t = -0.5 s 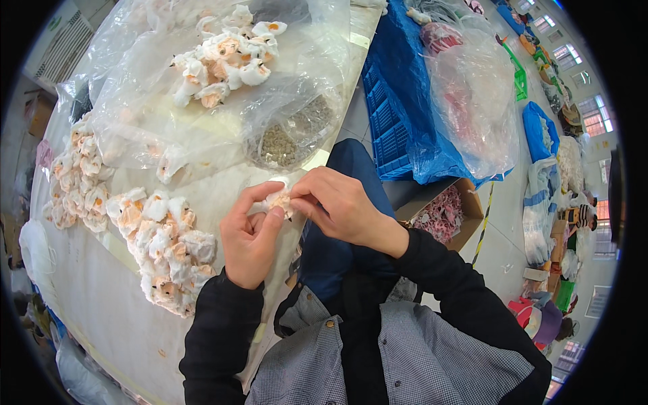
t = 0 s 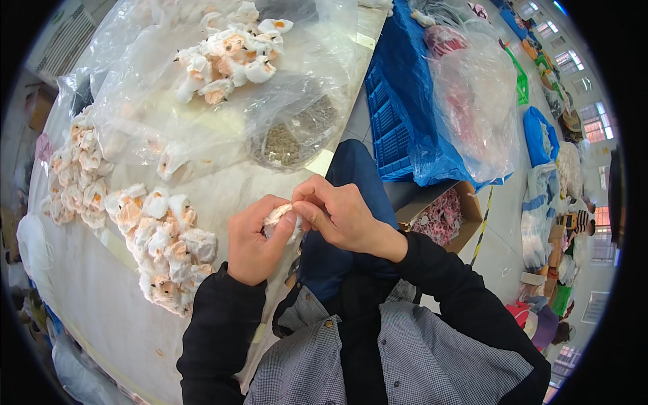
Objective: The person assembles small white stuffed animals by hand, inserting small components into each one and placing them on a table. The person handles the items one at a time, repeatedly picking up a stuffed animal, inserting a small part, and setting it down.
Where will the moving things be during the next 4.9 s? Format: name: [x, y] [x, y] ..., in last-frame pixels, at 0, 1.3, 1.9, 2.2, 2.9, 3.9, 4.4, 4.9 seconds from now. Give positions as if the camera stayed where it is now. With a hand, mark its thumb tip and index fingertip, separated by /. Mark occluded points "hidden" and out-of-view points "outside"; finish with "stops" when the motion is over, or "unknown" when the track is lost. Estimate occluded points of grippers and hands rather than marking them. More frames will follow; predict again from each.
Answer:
small white and peach stuffed animal: [281, 219] [263, 209] [272, 212] [275, 213] [283, 212] [279, 213] [283, 213] [269, 194]
left hand: [292, 214]/[291, 212] [267, 197]/[267, 195] [276, 206]/[277, 208] [279, 206]/[280, 208] [291, 211]/[292, 206] [285, 206]/[282, 206] [290, 209]/[287, 206] [279, 202]/[270, 182]
right hand: [295, 209]/[296, 202] [288, 140]/[290, 136] [288, 195]/[286, 195] [291, 198]/[289, 193] [300, 207]/[301, 203] [292, 211]/[297, 202] [297, 210]/[302, 202] [290, 192]/[295, 186]

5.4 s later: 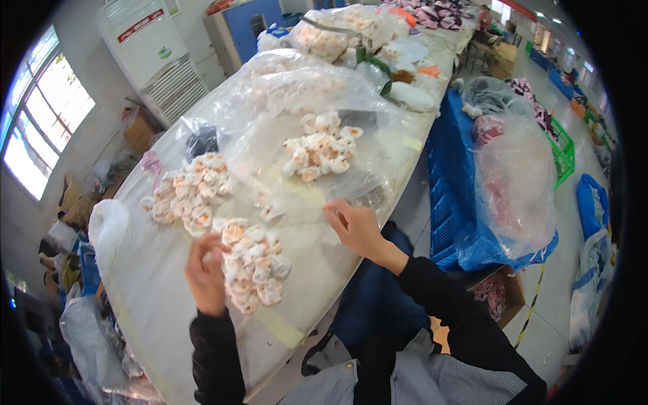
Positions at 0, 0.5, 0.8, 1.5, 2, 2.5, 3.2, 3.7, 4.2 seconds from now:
small white and peach stuffed animal: [270, 209] [262, 216] [269, 211] [344, 244] [340, 252] [340, 256] [344, 244] [338, 257] [328, 250]
left hand: [217, 249]/[218, 242] [264, 220]/[259, 212] [260, 224]/[259, 211] [332, 254]/[332, 242] [339, 257]/[339, 243] [334, 260]/[338, 250] [328, 248]/[322, 232] [344, 258]/[343, 257] [329, 248]/[328, 251]
right hand: [327, 215]/[326, 209] [319, 252]/[318, 249] [323, 259]/[321, 249] [346, 257]/[347, 243] [352, 260]/[353, 249] [350, 268]/[349, 258] [358, 245]/[361, 242] [348, 253]/[349, 250] [350, 212]/[347, 207]

